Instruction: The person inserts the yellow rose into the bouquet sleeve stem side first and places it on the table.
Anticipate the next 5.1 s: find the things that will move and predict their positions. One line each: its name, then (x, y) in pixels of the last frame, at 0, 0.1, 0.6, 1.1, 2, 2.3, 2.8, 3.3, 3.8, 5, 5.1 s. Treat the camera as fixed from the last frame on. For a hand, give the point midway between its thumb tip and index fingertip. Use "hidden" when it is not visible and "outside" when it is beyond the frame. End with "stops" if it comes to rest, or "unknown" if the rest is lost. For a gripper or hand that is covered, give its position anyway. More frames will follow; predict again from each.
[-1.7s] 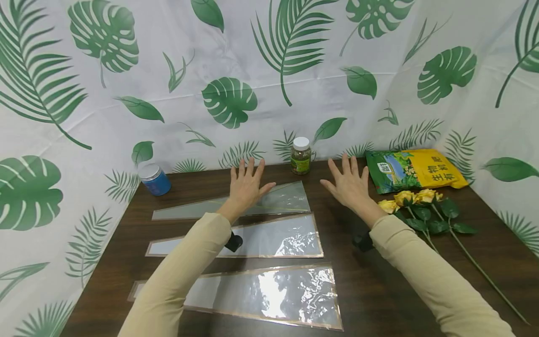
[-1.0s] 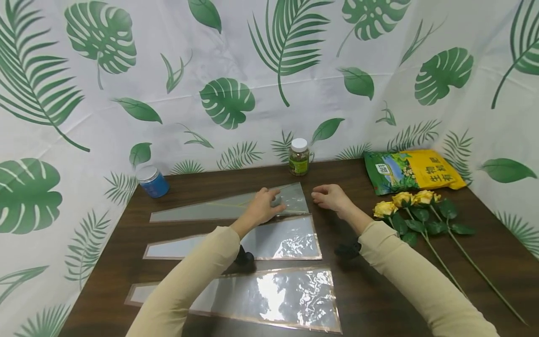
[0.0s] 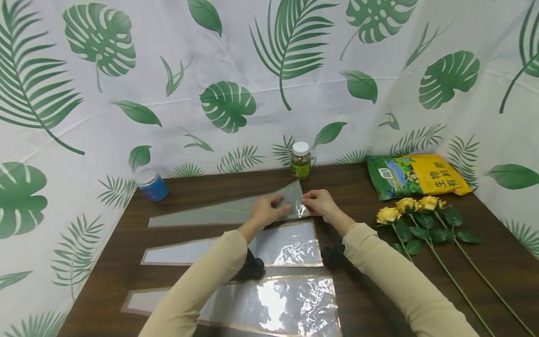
yellow rose with leafy stem: (400, 241) (400, 241) (400, 241) (400, 241) (400, 241) (400, 241) (400, 241) (419, 252) (413, 252) (381, 199) (382, 193)
right hand: (303, 200) (303, 199) (300, 197) (302, 197) (307, 200) (336, 200) (411, 240) (415, 260) (407, 261) (369, 208) (368, 202)

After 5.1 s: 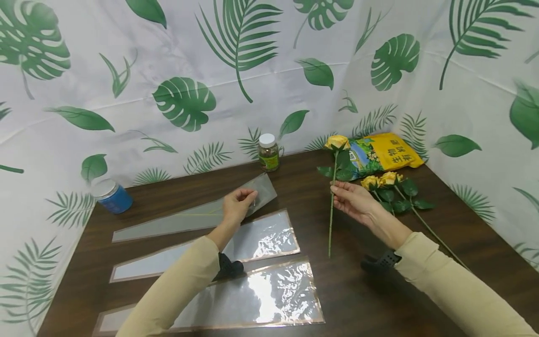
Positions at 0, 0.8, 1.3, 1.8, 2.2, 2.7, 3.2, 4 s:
yellow rose with leafy stem: (335, 172) (344, 144) (319, 154) (303, 164) (294, 169) (296, 169) (296, 167) (286, 179)
right hand: (334, 186) (330, 153) (309, 162) (291, 177) (282, 180) (288, 175) (293, 169) (282, 178)

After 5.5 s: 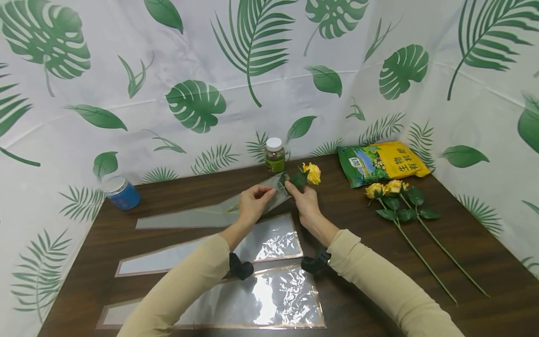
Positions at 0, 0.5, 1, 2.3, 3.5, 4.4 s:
grey-green bouquet sleeve: (215, 215) (213, 217) (213, 216) (211, 212) (206, 215) (205, 210)
yellow rose with leafy stem: (291, 183) (287, 188) (275, 192) (268, 194) (249, 200) (246, 199)
left hand: (276, 190) (274, 191) (274, 189) (273, 187) (252, 200) (247, 198)
right hand: (290, 182) (311, 174) (298, 181) (281, 191) (289, 196) (294, 199)

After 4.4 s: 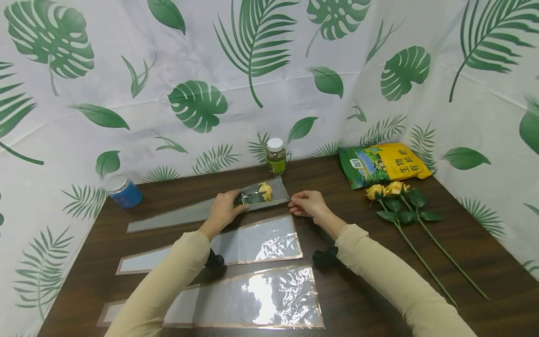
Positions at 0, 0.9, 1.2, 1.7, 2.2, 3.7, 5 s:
pale blue bouquet sleeve: (227, 246) (216, 243) (216, 241) (215, 243) (216, 242) (220, 243) (214, 238)
yellow rose with leafy stem: (392, 215) (392, 215) (392, 215) (392, 215) (392, 215) (393, 217) (361, 165)
left hand: (247, 198) (278, 241) (279, 235) (281, 227) (279, 227) (275, 221) (275, 221)
right hand: (295, 200) (304, 231) (294, 233) (289, 229) (287, 227) (406, 229) (348, 176)

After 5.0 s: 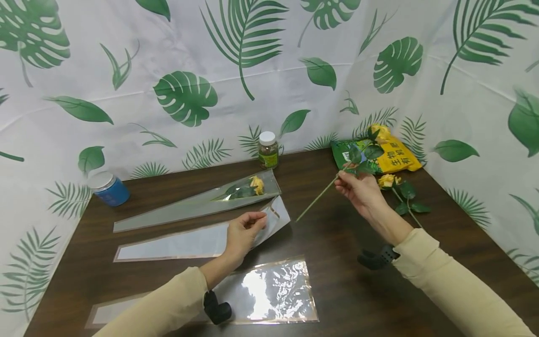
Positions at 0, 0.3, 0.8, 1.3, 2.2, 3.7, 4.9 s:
yellow rose with leafy stem: (355, 159) (356, 158) (329, 175) (311, 190) (310, 191) (293, 202) (276, 215)
left hand: (268, 217) (269, 218) (273, 216) (277, 214) (277, 215) (278, 210) (278, 206)
right hand: (342, 171) (337, 168) (313, 188) (293, 202) (312, 186) (317, 183) (299, 199)

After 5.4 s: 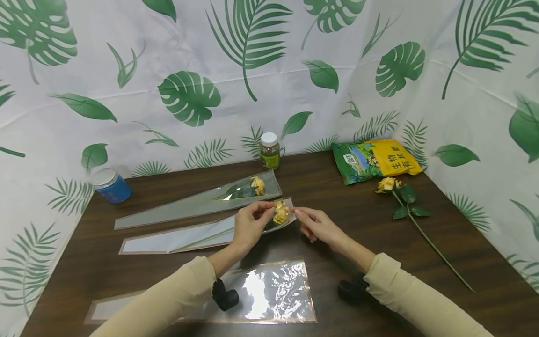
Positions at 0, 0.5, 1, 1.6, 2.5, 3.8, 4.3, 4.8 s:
pale pink bouquet sleeve: (241, 296) (241, 296) (241, 296) (241, 296) (241, 296) (209, 287) (214, 282) (215, 279)
yellow rose with leafy stem: (268, 222) (259, 227) (256, 226) (253, 227) (248, 225) stops
left hand: (276, 208) (271, 209) (262, 225) (256, 227) (278, 280) (285, 268) (289, 270) (284, 265)
right hand: (294, 210) (285, 218) (297, 226) (297, 239) (320, 261) (299, 268) (297, 266) (301, 262)

